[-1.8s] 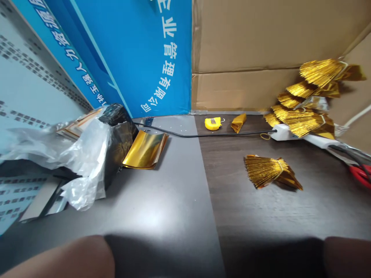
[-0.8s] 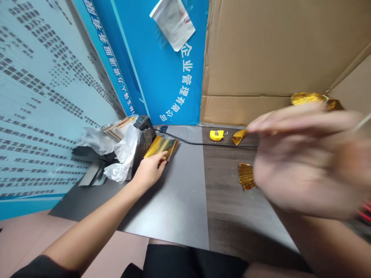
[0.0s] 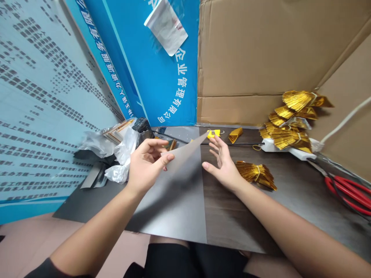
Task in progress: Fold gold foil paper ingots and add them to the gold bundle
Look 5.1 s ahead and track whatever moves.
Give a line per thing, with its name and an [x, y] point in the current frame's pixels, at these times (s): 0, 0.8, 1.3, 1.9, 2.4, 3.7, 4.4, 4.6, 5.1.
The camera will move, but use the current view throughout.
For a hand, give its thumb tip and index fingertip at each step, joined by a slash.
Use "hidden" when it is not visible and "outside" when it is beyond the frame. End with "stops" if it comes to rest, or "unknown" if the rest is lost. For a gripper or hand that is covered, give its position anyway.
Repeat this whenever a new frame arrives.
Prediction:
gold foil sheet with white back: [184, 154] [191, 179] [202, 191] [200, 185] [200, 186] [200, 187] [200, 188] [199, 188] [203, 195]
left hand: [175, 154]/[166, 146] [176, 181]/[176, 179] [184, 199]/[187, 199] [188, 186]/[181, 194] [181, 184]/[181, 182] [184, 198]/[187, 190] [184, 197]/[188, 186] [184, 199]/[188, 187] [185, 216]/[194, 202]
right hand: [201, 163]/[211, 138] [199, 169]/[204, 167] [201, 178]/[201, 174] [197, 187]/[201, 186] [196, 182]/[198, 181] [196, 179]/[196, 179] [197, 179]/[197, 181] [196, 179]/[197, 182] [195, 181]/[193, 186]

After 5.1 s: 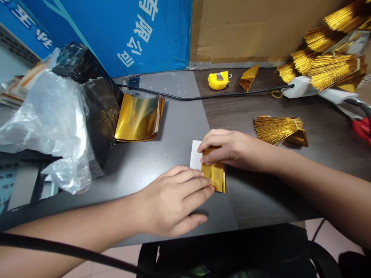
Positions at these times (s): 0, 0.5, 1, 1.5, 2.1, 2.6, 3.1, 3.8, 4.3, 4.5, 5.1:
left hand: [208, 216]/[214, 189] [205, 209]/[212, 186] [203, 203]/[211, 183] [204, 207]/[211, 187] [205, 215]/[214, 191] [206, 214]/[212, 184] [206, 216]/[208, 188] [205, 217]/[210, 186] [206, 216]/[211, 183] [207, 216]/[210, 183] [205, 217]/[208, 184]
right hand: [208, 158]/[203, 164] [205, 164]/[203, 164] [205, 165]/[203, 164] [216, 173]/[205, 160] [221, 189]/[206, 159] [225, 186]/[206, 160] [202, 177]/[197, 147] [204, 173]/[198, 147] [244, 205]/[219, 184] [258, 213]/[234, 192] [210, 181]/[197, 157]

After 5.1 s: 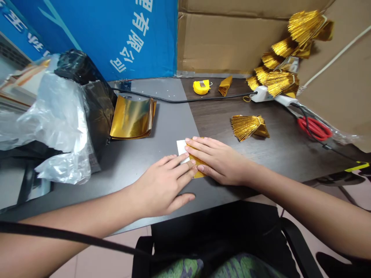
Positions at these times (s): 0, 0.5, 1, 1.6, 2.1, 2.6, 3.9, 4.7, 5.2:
gold foil sheet with white back: [193, 158] [189, 158] [193, 157] [194, 158] [195, 157] [194, 159] [195, 165] stops
left hand: [195, 196]/[196, 171] [192, 181]/[184, 165] [191, 183]/[189, 172] [185, 170]/[185, 155] [185, 169]/[181, 165] [179, 170]/[186, 168] [176, 174]/[190, 176] [171, 171]/[189, 172] [177, 176]/[190, 178]
right hand: [198, 168]/[186, 150] [203, 168]/[196, 156] [206, 175]/[199, 159] [205, 167]/[198, 153] [203, 167]/[201, 151] [212, 166]/[210, 168] [225, 179]/[206, 175] [191, 193]/[191, 168] [189, 189]/[188, 168]

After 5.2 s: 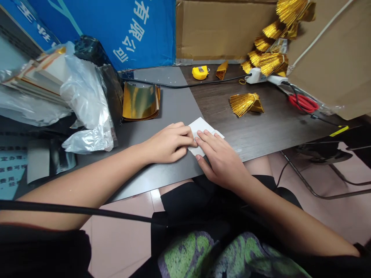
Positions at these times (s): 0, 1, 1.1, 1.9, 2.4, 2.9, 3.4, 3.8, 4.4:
gold foil sheet with white back: [202, 137] [202, 139] [202, 139] [201, 139] [202, 140] [201, 140] [200, 139] [200, 139] [203, 150]
left hand: [186, 146]/[197, 148] [188, 145]/[192, 148] [188, 145]/[192, 148] [187, 147]/[190, 151] [188, 147]/[190, 153] [188, 147]/[192, 154] [188, 147]/[191, 153] [186, 146]/[188, 155] [184, 149]/[194, 156]
right hand: [198, 156]/[195, 140] [196, 168]/[196, 141] [196, 167]/[196, 141] [197, 167]/[196, 142] [199, 162]/[196, 140] [211, 142]/[212, 125] [200, 154]/[198, 134] [197, 160]/[193, 141] [203, 178]/[199, 157]

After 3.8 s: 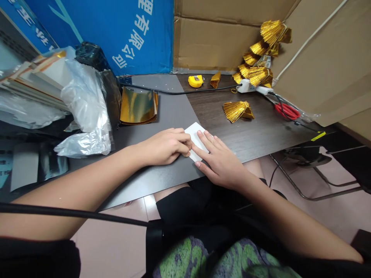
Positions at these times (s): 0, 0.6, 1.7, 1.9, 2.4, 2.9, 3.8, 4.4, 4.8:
gold foil sheet with white back: [197, 143] [200, 153] [204, 163] [199, 155] [197, 148] [192, 139] [189, 133] stops
left hand: [184, 149]/[186, 158] [182, 152]/[191, 159] [197, 184]/[207, 174] [196, 177]/[199, 166] [193, 158]/[197, 156] [191, 140]/[193, 133] [189, 148]/[193, 135] [189, 147]/[195, 139] [188, 148]/[196, 141]
right hand: [195, 163]/[190, 145] [200, 181]/[196, 160] [215, 174]/[212, 171] [210, 170]/[205, 164] [206, 156]/[200, 155] [199, 147]/[195, 149] [199, 140]/[195, 141] [200, 138]/[197, 135] [201, 137]/[200, 137]

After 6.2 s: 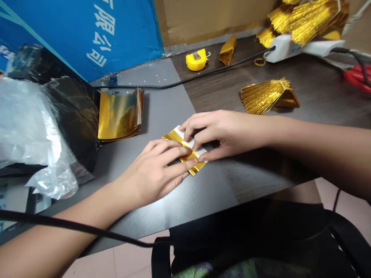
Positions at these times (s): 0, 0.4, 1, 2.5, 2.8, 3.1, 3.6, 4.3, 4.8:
left hand: [185, 172]/[198, 163] [185, 174]/[198, 164] [184, 173]/[198, 162] [185, 175]/[200, 161] [185, 176]/[199, 162] [186, 175]/[198, 163] [186, 178]/[193, 166] [185, 181]/[187, 172] [187, 190]/[189, 175]
right hand: [198, 161]/[196, 155] [197, 164]/[197, 161] [198, 163]/[176, 146] [195, 162]/[171, 145] [195, 162]/[171, 146] [187, 155]/[171, 148] [193, 171]/[167, 144] [193, 162]/[168, 144] [193, 160]/[168, 142]

